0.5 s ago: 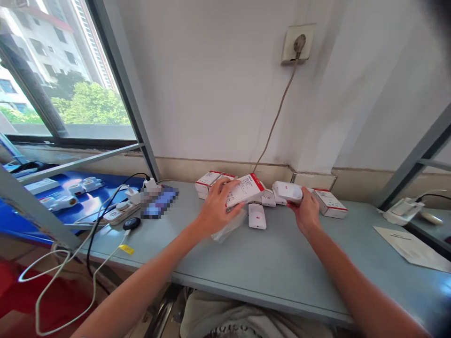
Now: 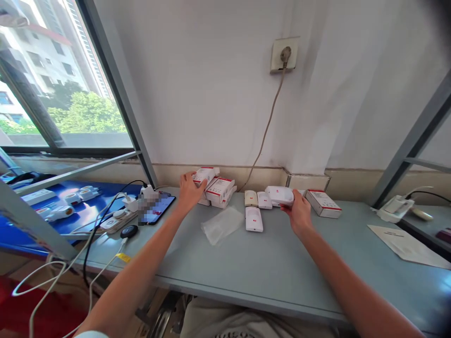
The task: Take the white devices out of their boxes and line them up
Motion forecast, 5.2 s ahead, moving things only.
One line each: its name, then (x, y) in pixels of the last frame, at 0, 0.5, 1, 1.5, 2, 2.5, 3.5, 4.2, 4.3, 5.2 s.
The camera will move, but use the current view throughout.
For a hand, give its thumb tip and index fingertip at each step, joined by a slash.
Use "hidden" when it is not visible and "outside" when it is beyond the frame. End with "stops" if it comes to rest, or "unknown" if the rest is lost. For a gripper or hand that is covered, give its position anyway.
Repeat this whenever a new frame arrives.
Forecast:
white device in clear plastic sleeve: (280, 194) (278, 196) (277, 197) (277, 196) (277, 197) (278, 196) (276, 197) (262, 198) (258, 199) (246, 204)
right hand: (293, 189)/(289, 193) (290, 188)/(288, 194) (288, 188)/(285, 194) (288, 188)/(286, 194) (288, 187)/(285, 194) (288, 188)/(285, 194) (287, 188)/(284, 194) (273, 188)/(271, 193) (269, 190)/(265, 194) (266, 191)/(266, 196)

